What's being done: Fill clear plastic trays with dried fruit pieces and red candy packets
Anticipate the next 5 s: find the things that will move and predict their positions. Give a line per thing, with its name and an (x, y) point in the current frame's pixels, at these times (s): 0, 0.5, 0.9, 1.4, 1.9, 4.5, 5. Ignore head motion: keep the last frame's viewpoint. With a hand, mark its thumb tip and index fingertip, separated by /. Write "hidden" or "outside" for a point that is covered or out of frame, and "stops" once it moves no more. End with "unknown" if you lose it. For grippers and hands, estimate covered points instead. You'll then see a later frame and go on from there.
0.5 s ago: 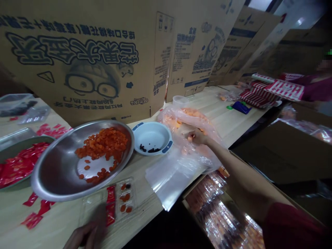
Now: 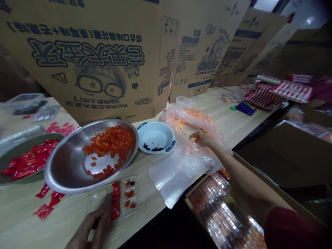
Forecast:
bunch of pale orange fruit slices: hidden (201, 135) (173, 157) (113, 198) (94, 209) (96, 230) (96, 230)
right hand: (194, 140)/(195, 139) (195, 137)/(203, 136) (168, 165)/(170, 158) (100, 214)/(102, 202) (87, 222)/(89, 214) (107, 245)/(96, 234) (109, 247)/(103, 233)

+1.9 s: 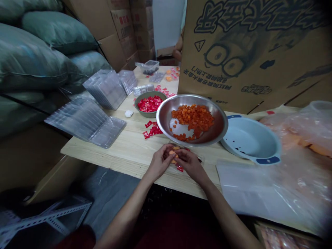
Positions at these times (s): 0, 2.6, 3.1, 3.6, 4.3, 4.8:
bunch of pale orange fruit slices: (174, 154) (167, 166) stops
clear plastic lid: hidden (109, 130) (109, 130) (109, 130) (109, 130) (98, 134)
left hand: (173, 152)/(173, 148) (117, 134)/(114, 133) unknown
right hand: (174, 158)/(173, 154) (176, 180)/(173, 168) (179, 183)/(176, 171) (179, 180)/(177, 170) (179, 181)/(176, 171) (180, 178)/(178, 164)

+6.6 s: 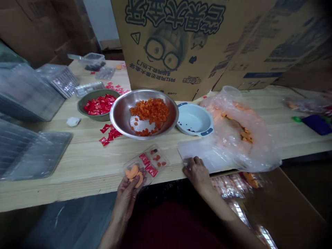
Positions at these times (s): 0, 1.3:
clear compartment tray: (146, 168) (173, 178)
red candy packet: (151, 170) (184, 183)
red candy packet: (145, 160) (174, 169)
bunch of pale orange fruit slices: (134, 175) (163, 185)
clear plastic lid: (146, 167) (175, 177)
left hand: (140, 176)/(137, 170) (171, 186)/(164, 178)

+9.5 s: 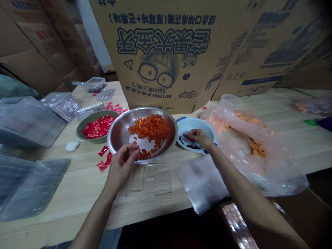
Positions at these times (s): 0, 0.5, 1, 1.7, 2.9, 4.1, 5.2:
small orange dried fruit piece: (138, 149) (150, 159) (160, 166) stops
small dark dried fruit piece: (185, 135) (175, 150) (164, 166) stops
red candy packet: hidden hidden hidden hidden (103, 167) (149, 169) (149, 167)
red candy packet: hidden hidden hidden hidden hidden (108, 159) (149, 183)
left hand: (139, 151)/(138, 147) (160, 171)/(164, 172) (140, 150)/(146, 149) (146, 151)/(149, 150) (107, 168)/(105, 164) (110, 161)/(107, 159) (134, 194)/(137, 187)
right hand: (184, 134)/(188, 136) (166, 171)/(163, 175) (157, 146)/(152, 148) (157, 149)/(155, 150) (165, 191)/(155, 191) (154, 183)/(147, 175) (255, 140)/(249, 140)

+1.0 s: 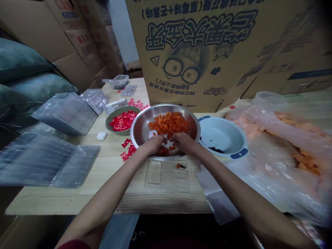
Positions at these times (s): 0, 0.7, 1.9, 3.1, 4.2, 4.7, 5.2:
red candy packet: hidden hidden (126, 158) (167, 165) stops
red candy packet: hidden hidden hidden (129, 151) (166, 180) stops
left hand: (160, 146)/(165, 146) (165, 148)/(168, 147) (129, 159)/(127, 155) (132, 153)/(129, 151) (154, 188)/(156, 182) unknown
right hand: (177, 145)/(171, 146) (176, 148)/(174, 148) (183, 190)/(173, 188) (172, 180)/(165, 172) (309, 151)/(297, 150) unknown

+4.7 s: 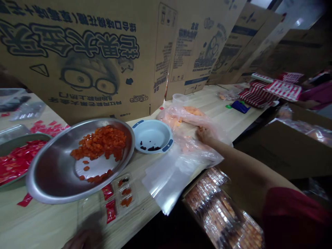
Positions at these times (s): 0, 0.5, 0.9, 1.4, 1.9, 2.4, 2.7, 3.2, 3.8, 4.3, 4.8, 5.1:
bunch of pale orange fruit slices: hidden (205, 129) (135, 195) (109, 212) (77, 235) (80, 225) (85, 225) (88, 233) stops
clear plastic lid: hidden hidden hidden hidden hidden hidden outside outside outside hidden outside (87, 235)

